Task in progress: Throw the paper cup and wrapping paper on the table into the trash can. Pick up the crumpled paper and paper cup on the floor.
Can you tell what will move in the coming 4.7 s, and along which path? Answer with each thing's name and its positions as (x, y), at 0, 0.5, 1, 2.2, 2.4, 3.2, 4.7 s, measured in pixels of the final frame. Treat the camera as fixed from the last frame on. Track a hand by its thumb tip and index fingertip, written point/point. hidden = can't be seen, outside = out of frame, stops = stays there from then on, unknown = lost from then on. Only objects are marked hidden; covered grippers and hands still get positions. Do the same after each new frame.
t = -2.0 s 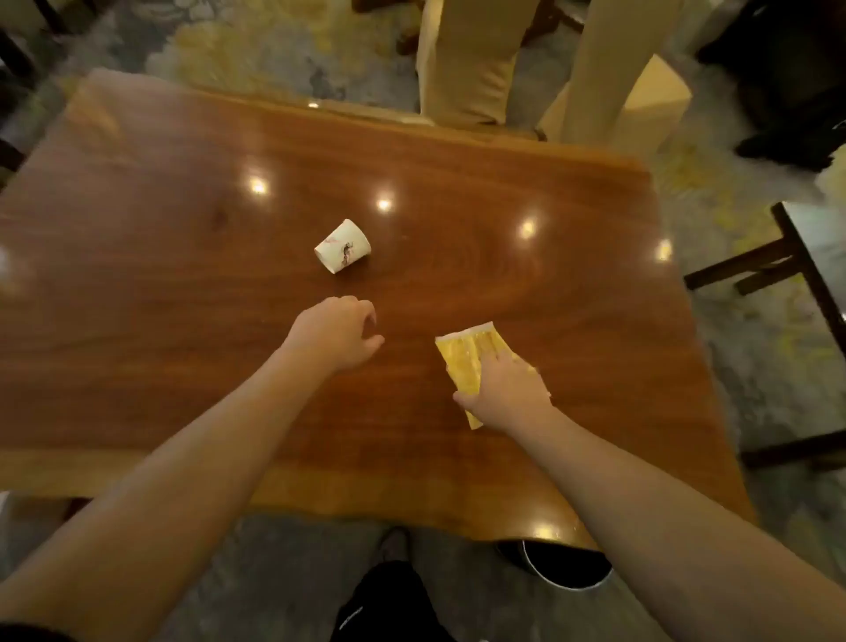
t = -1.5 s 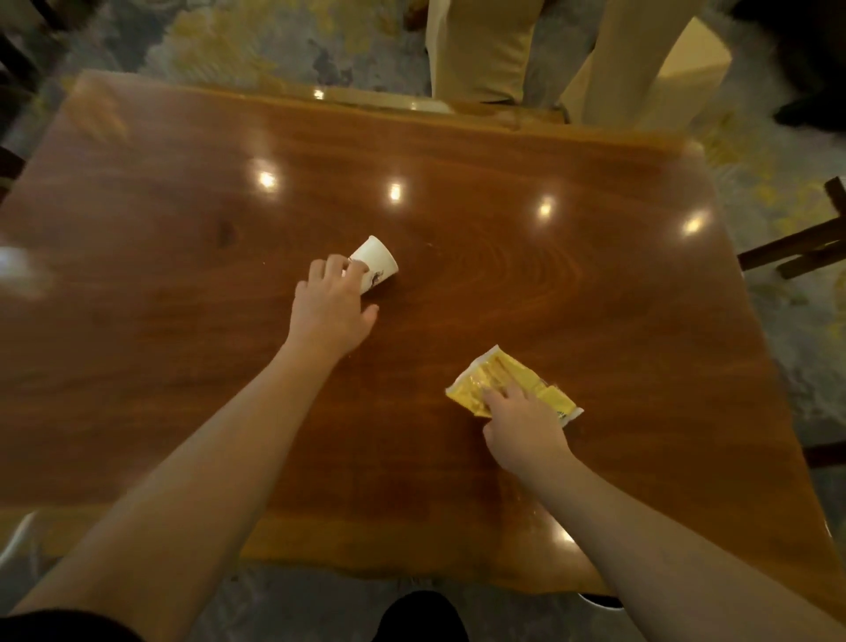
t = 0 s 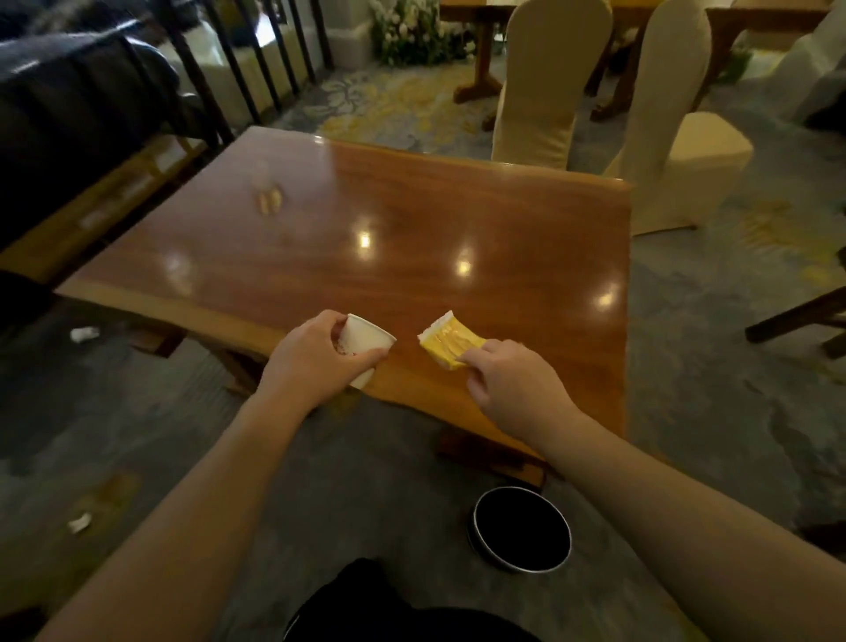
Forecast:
white paper cup: (362, 347) (404, 528) (457, 608) (526, 559) hidden hidden hidden
yellow wrapper: (453, 342) (501, 491) (556, 577) (502, 534) (502, 534) hidden hidden
left hand: (386, 351)/(348, 317) (427, 528)/(387, 467) (469, 598)/(440, 585) (488, 546)/(477, 551) (428, 568)/(415, 570) outside (8, 513)/(5, 520)
right hand: (467, 369)/(458, 361) (520, 568)/(504, 545) (581, 631)/(575, 630) (531, 557)/(530, 546) (487, 564)/(487, 552) outside (19, 459)/(30, 454)

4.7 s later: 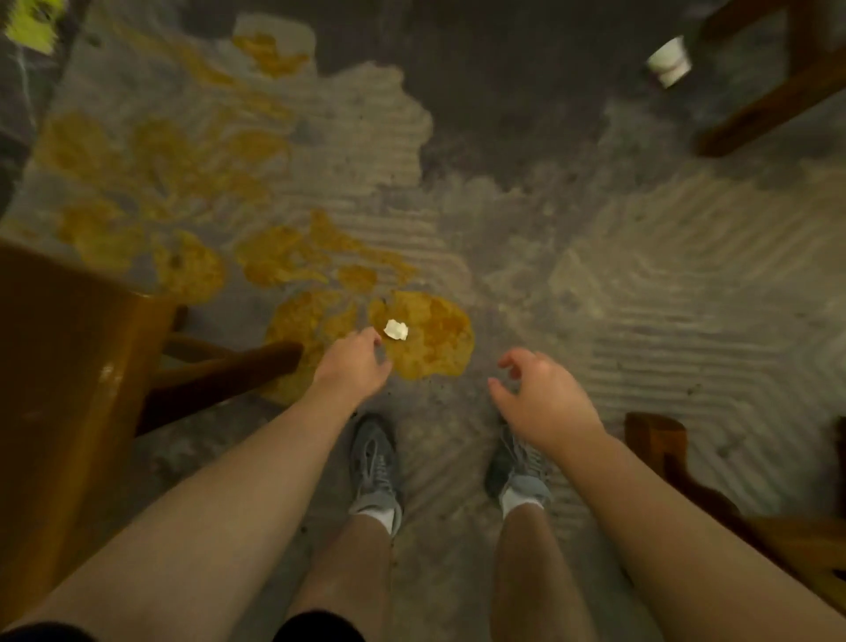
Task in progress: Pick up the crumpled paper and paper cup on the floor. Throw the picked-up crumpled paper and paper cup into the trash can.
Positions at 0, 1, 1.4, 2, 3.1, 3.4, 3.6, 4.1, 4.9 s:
crumpled white paper: (395, 330) (427, 311) (597, 150) outside (586, 21) outside outside hidden hidden
white paper cup: (669, 62) (669, 62) (669, 62) (669, 62) (636, 29) outside outside hidden hidden
left hand: (391, 358)/(379, 345) (437, 312)/(422, 308) (610, 156)/(589, 151) outside (590, 13)/(578, 24) outside outside unknown
right hand: (490, 382)/(499, 367) (476, 348)/(481, 331) (620, 246)/(615, 242) (744, 11)/(746, 18) (641, 43)/(651, 28) outside outside unknown

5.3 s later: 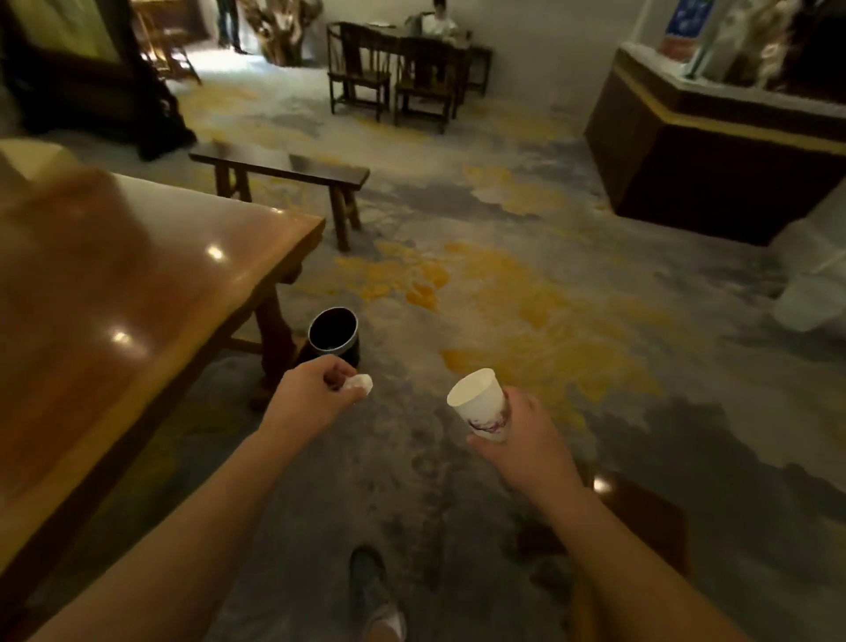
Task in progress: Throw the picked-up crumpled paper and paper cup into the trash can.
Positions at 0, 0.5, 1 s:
crumpled white paper: (358, 385) (319, 274) (328, 296)
white paper cup: (480, 404) (387, 266) (353, 272)
left hand: (370, 382)/(355, 377) (322, 275)/(313, 273) (331, 297)/(325, 295)
right hand: (467, 438)/(493, 396) (383, 287)/(396, 268) (359, 284)/(362, 276)

